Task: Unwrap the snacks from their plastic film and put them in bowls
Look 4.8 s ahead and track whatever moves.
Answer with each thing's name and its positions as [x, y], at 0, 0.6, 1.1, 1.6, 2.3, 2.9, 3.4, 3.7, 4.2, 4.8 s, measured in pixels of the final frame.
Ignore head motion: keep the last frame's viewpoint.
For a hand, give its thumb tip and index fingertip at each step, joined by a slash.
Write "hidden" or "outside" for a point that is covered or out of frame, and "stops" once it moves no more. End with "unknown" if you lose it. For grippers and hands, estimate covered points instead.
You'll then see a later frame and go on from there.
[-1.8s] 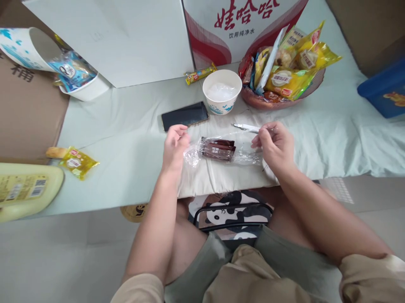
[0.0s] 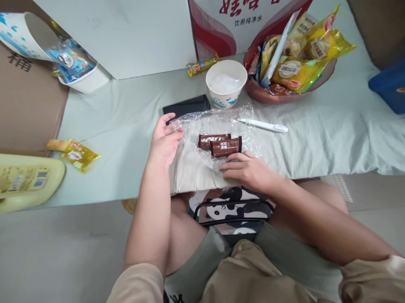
clear plastic film: [212, 137] [209, 150] [210, 155] [206, 162] [214, 159] [214, 159] [214, 159] [214, 159] [211, 160] [224, 189]
pair of brown snack packets: [220, 145] [220, 145] [220, 145] [220, 145] [217, 152] [239, 144] [314, 47] [326, 51] stops
left hand: [183, 134]/[174, 116] [177, 160]/[183, 152] [191, 174]/[195, 177] [185, 188]/[184, 193] [203, 147]/[203, 144] [199, 145]/[203, 145] [199, 144]/[204, 148] [199, 144]/[204, 149] [188, 146]/[194, 147] [202, 155]/[198, 157]
right hand: [229, 175]/[224, 178] [242, 160]/[236, 154] [248, 175]/[237, 171] unknown

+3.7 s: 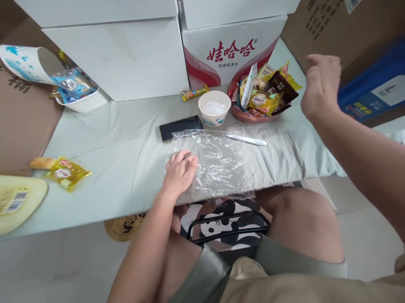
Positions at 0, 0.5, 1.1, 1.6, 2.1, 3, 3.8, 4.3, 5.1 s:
clear plastic film: [212, 163] [208, 167] [222, 193] [224, 193] [222, 187] [220, 185] [217, 186] [221, 186] [223, 183]
left hand: [194, 158]/[199, 162] [185, 159]/[190, 160] [197, 168]/[193, 169] [199, 161]/[197, 162] [193, 162]/[194, 162] [188, 156]/[192, 149] [185, 155]/[182, 153] [185, 156]/[185, 141] [176, 146]/[177, 143]
right hand: [302, 73]/[294, 67] [242, 200]/[224, 184] [251, 207]/[252, 209] [250, 207]/[250, 209] [250, 207]/[250, 209] [268, 203]/[252, 196] [248, 140]/[250, 143] [244, 141]/[247, 143] [267, 138]/[270, 128]

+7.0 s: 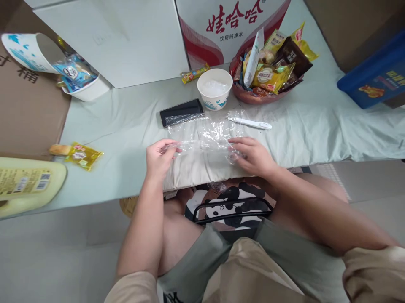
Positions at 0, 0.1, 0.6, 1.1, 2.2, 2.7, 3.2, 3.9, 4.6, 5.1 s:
clear plastic film: [204, 141] [206, 139] [212, 140] [211, 143] [209, 144] [218, 168] [207, 142] [211, 142] [217, 150] [214, 152]
left hand: [177, 146]/[177, 145] [176, 147]/[175, 145] [178, 147]/[175, 147] [177, 138]/[174, 145] [175, 140]/[173, 135] [187, 145]/[187, 132] [186, 140]/[185, 126] [193, 144]/[194, 144] [200, 146]/[200, 145] [208, 148]/[207, 144]
right hand: [231, 155]/[225, 148] [238, 145]/[231, 146] [254, 129]/[247, 136] [248, 126]/[245, 133] [237, 131]/[240, 118] [242, 163]/[232, 145] [225, 150]/[229, 152] [228, 143]/[226, 143] [228, 142]/[231, 118] [222, 145]/[223, 144]

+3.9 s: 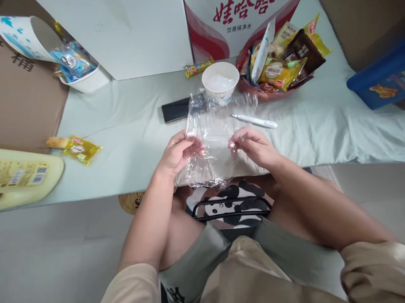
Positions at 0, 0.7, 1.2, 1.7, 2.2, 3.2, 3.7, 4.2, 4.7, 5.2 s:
clear plastic film: [215, 139] [220, 147] [217, 150] [219, 155] [228, 132] [194, 116] [202, 103] [210, 91] [217, 80] [217, 80]
pair of brown snack packets: [305, 51] [305, 51] [305, 51] [305, 51] [305, 51] [305, 51] [305, 51] [305, 51] [305, 51] outside
reddish bowl of snacks: [273, 72] [273, 72] [273, 72] [273, 72] [273, 72] [273, 72] [273, 72] [281, 63] [341, 51] [346, 16]
left hand: [196, 140]/[197, 140] [204, 143]/[203, 142] [211, 145]/[210, 142] [201, 146]/[202, 149] [203, 137]/[195, 130] [201, 113]/[189, 110] [226, 85]/[224, 95] [242, 88]/[240, 81] [290, 83]/[292, 77] [305, 55]/[310, 46]
right hand: [233, 141]/[231, 140] [232, 139]/[236, 115] [227, 142]/[227, 141] [241, 133]/[235, 149] [243, 129]/[249, 128] [236, 116]/[235, 121] [254, 101]/[247, 97] [267, 90]/[257, 98] [305, 88]/[293, 89] [312, 91]/[304, 83]

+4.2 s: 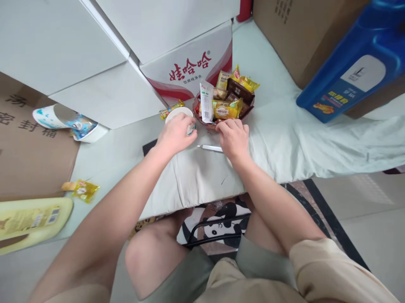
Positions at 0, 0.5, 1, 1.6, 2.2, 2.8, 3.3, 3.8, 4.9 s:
clear plastic film: [175, 134] [180, 123] stops
pair of brown snack packets: [240, 93] [240, 93] [287, 47] [281, 45] hidden hidden hidden hidden hidden
reddish bowl of snacks: [223, 105] [264, 92] [265, 63] [258, 62] [236, 31] [236, 31] hidden hidden hidden
white tub of wrapped snacks: [89, 131] [89, 131] [89, 131] [89, 131] [89, 131] [89, 131] [89, 131] [90, 141] [157, 100]
white paper cup with blue pattern: [54, 117] [54, 117] [54, 117] [54, 117] [54, 117] [54, 117] [54, 117] [50, 131] [37, 159]
left hand: [195, 130]/[196, 123] [240, 116]/[241, 110] [250, 90]/[253, 82] [241, 154]/[246, 146] [242, 155]/[244, 148] [225, 178]/[229, 167] [183, 188]/[183, 184] [174, 182]/[176, 181] [196, 182]/[196, 181]
right hand: [219, 126]/[216, 131] [251, 120]/[242, 121] [258, 121]/[250, 115] [255, 99]/[257, 87] [237, 89]/[242, 87] [241, 135]/[237, 128] [114, 150]/[114, 151] [98, 147]/[101, 147] [177, 130]/[191, 133]

